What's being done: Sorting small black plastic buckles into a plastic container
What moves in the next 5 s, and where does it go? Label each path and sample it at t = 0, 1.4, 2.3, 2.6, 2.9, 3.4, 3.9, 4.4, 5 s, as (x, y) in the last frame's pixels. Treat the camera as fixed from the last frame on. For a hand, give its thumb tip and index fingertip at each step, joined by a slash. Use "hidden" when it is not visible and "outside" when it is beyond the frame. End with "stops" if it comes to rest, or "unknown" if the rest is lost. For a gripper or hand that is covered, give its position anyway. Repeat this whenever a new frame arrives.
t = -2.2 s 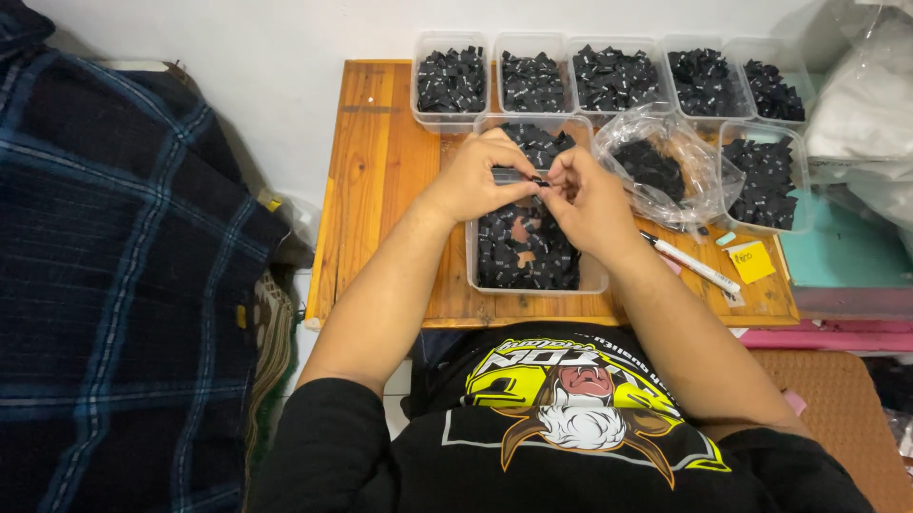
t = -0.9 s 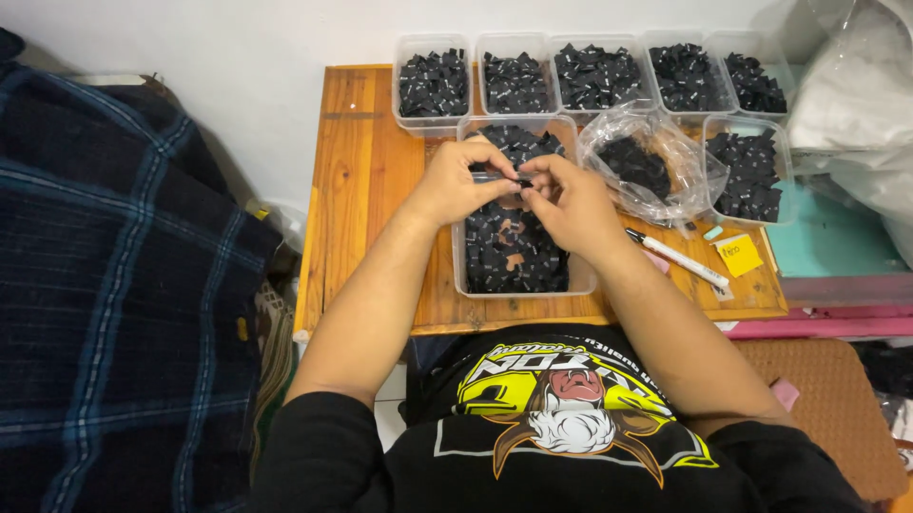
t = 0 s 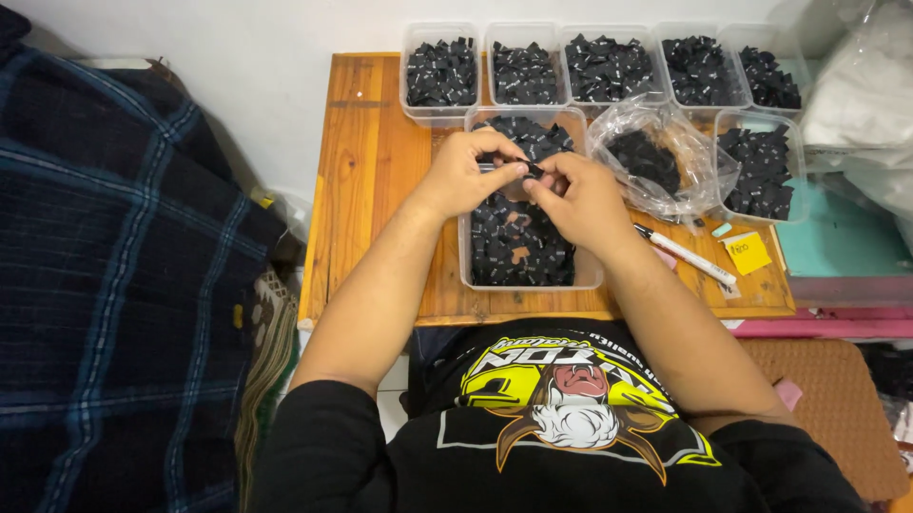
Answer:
small black plastic buckle: (534, 170) (527, 164) (522, 146) hidden hidden hidden hidden hidden hidden
left hand: (523, 169)/(526, 157) (520, 165)/(523, 158) (521, 148)/(523, 144) (525, 160)/(524, 153) (528, 177)/(522, 166) (528, 172)/(526, 161) (508, 147)/(508, 142) (504, 142)/(503, 144) (501, 139)/(507, 135)
right hand: (530, 188)/(534, 175) (541, 172)/(539, 158) (533, 185)/(536, 179) (535, 177)/(541, 162) (536, 174)/(536, 154) (542, 174)/(542, 167) (533, 192)/(534, 176) (516, 240)/(521, 215) (515, 231)/(522, 220)

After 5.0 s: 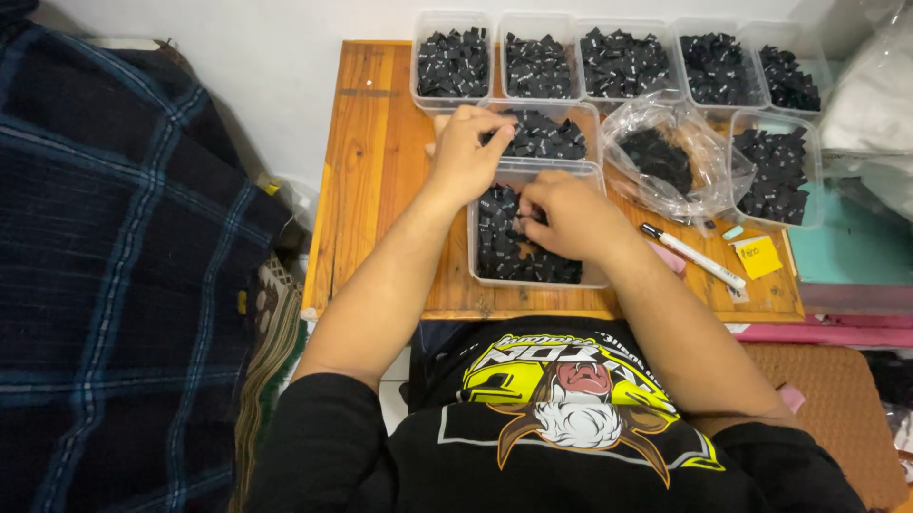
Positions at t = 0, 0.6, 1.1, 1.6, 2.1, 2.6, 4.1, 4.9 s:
left hand: (512, 133)/(518, 128) (538, 170)/(532, 166) (532, 165)/(532, 154) (523, 147)/(526, 143) (543, 182)/(538, 166) (538, 180)/(540, 166) (526, 168)/(535, 163) (519, 145)/(525, 148)
right hand: (522, 226)/(529, 215) (546, 184)/(545, 171) (545, 186)/(548, 156) (546, 185)/(553, 170) (540, 184)/(557, 159) (542, 185)/(553, 157) (540, 192)/(548, 171) (532, 234)/(536, 205)

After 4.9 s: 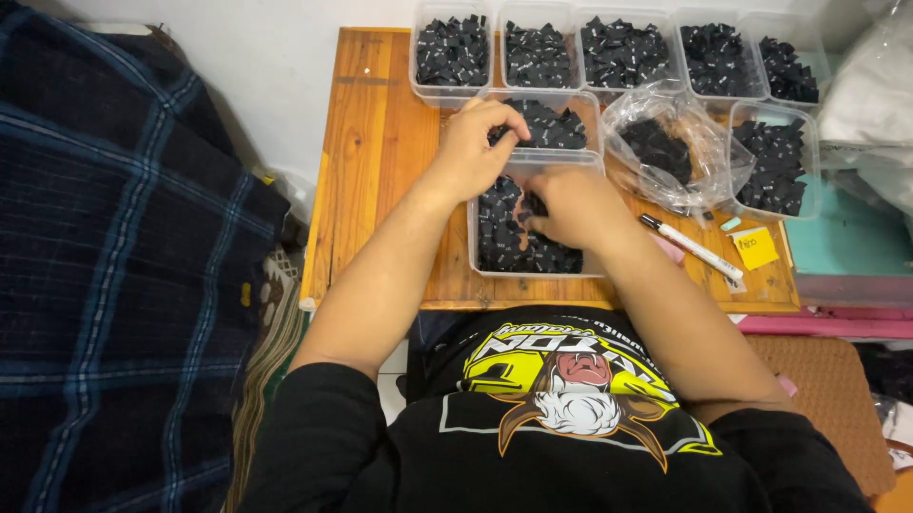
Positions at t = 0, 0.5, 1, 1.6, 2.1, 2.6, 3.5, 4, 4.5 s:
small black plastic buckle: hidden (534, 168) (542, 161) (536, 161) (534, 148) hidden hidden hidden hidden
left hand: (520, 134)/(526, 137) (534, 160)/(534, 155) (536, 166)/(535, 155) (536, 164)/(531, 151) (536, 154)/(533, 142) (525, 141)/(520, 128) (516, 133)/(526, 123) (521, 139)/(523, 129) (520, 139)/(526, 129)
right hand: (531, 224)/(536, 195) (538, 181)/(542, 172) (546, 169)/(554, 144) (532, 185)/(540, 151) (538, 187)/(538, 176) (532, 221)/(535, 199) (525, 206)/(533, 203) (531, 227)/(534, 215) (524, 211)/(527, 204)

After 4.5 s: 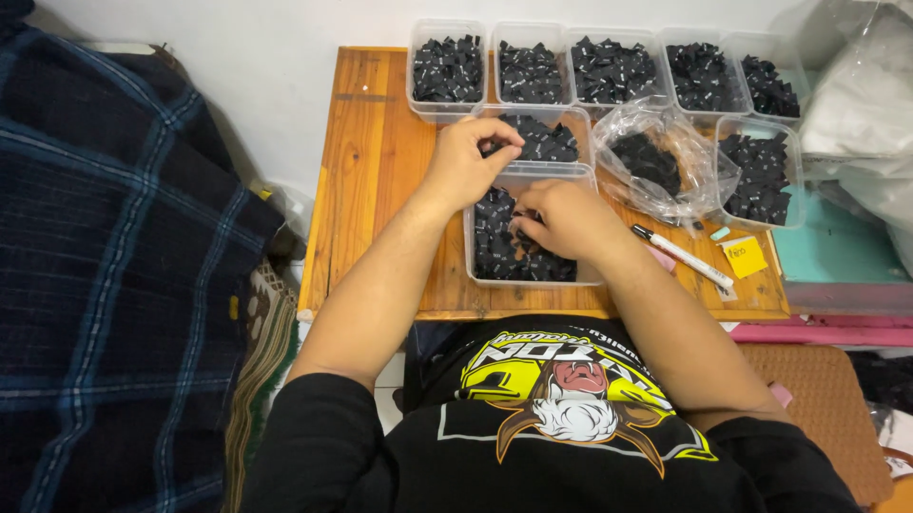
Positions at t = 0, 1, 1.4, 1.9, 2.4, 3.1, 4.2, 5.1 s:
left hand: (514, 154)/(519, 145) (531, 178)/(533, 163) (529, 162)/(529, 152) (509, 151)/(523, 137) (520, 157)/(529, 154) (529, 168)/(529, 161) (515, 152)/(521, 133) (530, 177)/(530, 167)
right hand: (518, 223)/(521, 216) (540, 185)/(543, 164) (528, 190)/(550, 166) (512, 256)/(498, 233) (519, 206)/(516, 201) (540, 179)/(536, 167) (522, 237)/(523, 229) (534, 183)/(540, 178)

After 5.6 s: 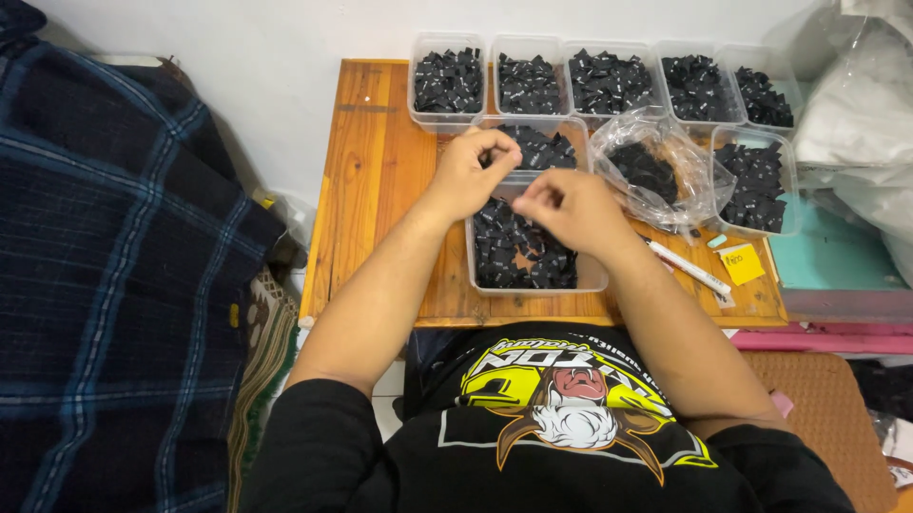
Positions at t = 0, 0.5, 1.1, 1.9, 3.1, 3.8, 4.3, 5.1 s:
left hand: (517, 158)/(521, 154) (512, 145)/(518, 137) (530, 182)/(527, 172) (536, 188)/(533, 183) (543, 202)/(542, 158) (526, 174)/(513, 158) (526, 181)/(530, 161) (529, 183)/(534, 162)
right hand: (517, 208)/(524, 200) (519, 250)/(517, 237) (534, 193)/(534, 181) (541, 185)/(540, 166) (548, 180)/(553, 157) (531, 213)/(520, 209) (529, 239)/(528, 222) (544, 186)/(556, 173)

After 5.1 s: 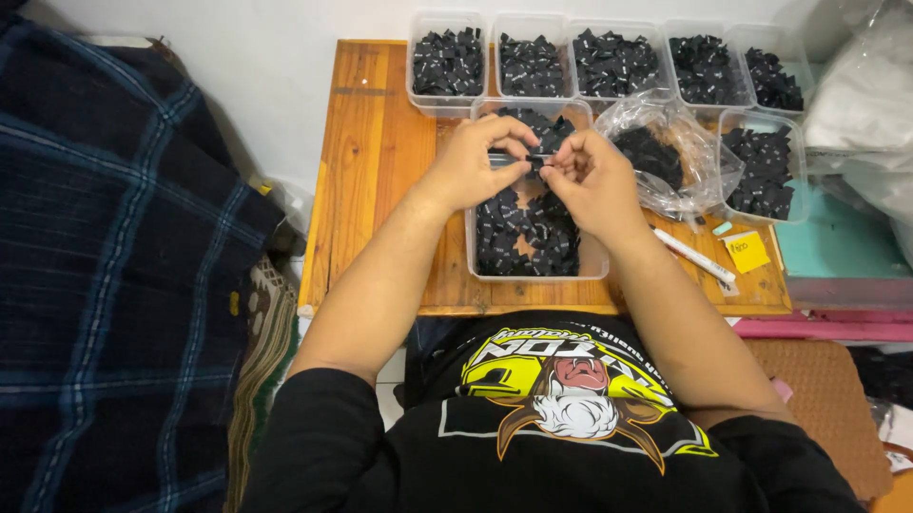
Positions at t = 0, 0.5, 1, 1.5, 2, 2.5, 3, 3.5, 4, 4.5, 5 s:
left hand: (531, 168)/(537, 146) (532, 166)/(538, 147) (519, 143)/(519, 128) (513, 145)/(525, 133) (540, 177)/(542, 153) (525, 150)/(517, 138) (503, 140)/(516, 131) (527, 162)/(537, 155) (525, 168)/(535, 163) (529, 158)/(532, 154) (538, 169)/(538, 167)
right hand: (546, 171)/(558, 157) (543, 177)/(553, 159) (538, 189)/(544, 169) (541, 183)/(547, 169) (547, 168)/(558, 149) (522, 203)/(522, 187) (526, 234)/(517, 224) (536, 186)/(531, 178) (529, 190)/(531, 178) (544, 183)/(545, 146) (541, 175)/(549, 152)

